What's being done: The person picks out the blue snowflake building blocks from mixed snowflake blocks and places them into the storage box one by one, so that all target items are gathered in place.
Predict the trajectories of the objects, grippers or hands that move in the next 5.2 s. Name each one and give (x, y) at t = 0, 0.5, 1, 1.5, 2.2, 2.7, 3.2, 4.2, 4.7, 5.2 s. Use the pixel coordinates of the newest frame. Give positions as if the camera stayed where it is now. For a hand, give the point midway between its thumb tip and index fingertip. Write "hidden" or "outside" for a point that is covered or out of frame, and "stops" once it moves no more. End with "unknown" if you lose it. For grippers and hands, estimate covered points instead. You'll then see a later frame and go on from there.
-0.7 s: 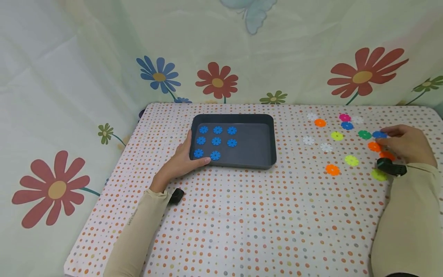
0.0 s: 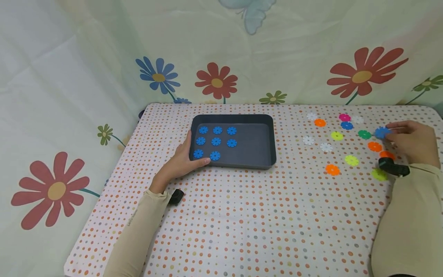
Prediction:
blue snowflake block: (382, 133) (362, 126) (335, 124) (317, 124) (304, 123) (296, 122) (281, 124) (258, 128) (245, 132) (234, 137)
right hand: (403, 131) (379, 123) (349, 121) (329, 121) (315, 120) (306, 119) (293, 122) (270, 125) (257, 130) (246, 134)

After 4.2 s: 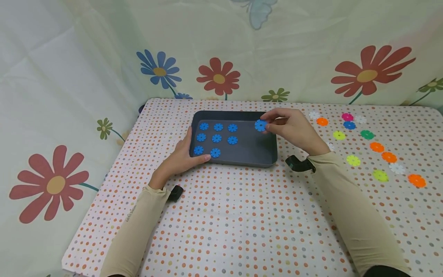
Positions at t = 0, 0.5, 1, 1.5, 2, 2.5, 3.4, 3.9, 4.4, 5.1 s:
blue snowflake block: (260, 125) (247, 130) (235, 134) (231, 143) (232, 150) (232, 153) stops
right hand: (272, 123) (259, 128) (247, 131) (244, 140) (245, 146) (246, 148) (244, 147) (249, 143) (259, 129) (289, 112)

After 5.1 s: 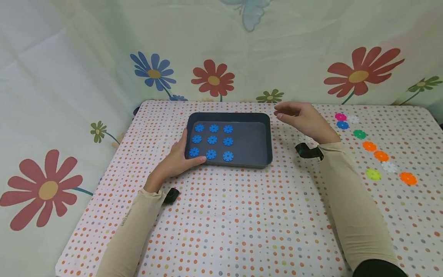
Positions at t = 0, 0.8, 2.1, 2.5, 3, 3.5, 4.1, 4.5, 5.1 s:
blue snowflake block: (343, 125) (343, 125) (343, 125) (342, 125) (342, 124) (343, 124) (341, 119) (326, 117) (311, 112)
right hand: (284, 113) (308, 107) (357, 115) (359, 121) (357, 126) (358, 125) (356, 115) (341, 113) (324, 109)

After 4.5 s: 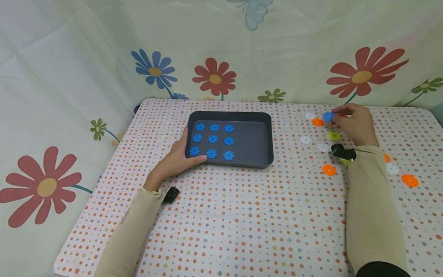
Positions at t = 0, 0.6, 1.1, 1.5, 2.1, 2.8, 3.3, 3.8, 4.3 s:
blue snowflake block: (329, 117) (313, 112) (302, 111) (297, 110) (284, 110) (267, 114) (252, 120) (245, 120) (244, 124)
right hand: (343, 114) (326, 110) (315, 109) (309, 107) (296, 106) (279, 112) (266, 117) (257, 118) (257, 122)

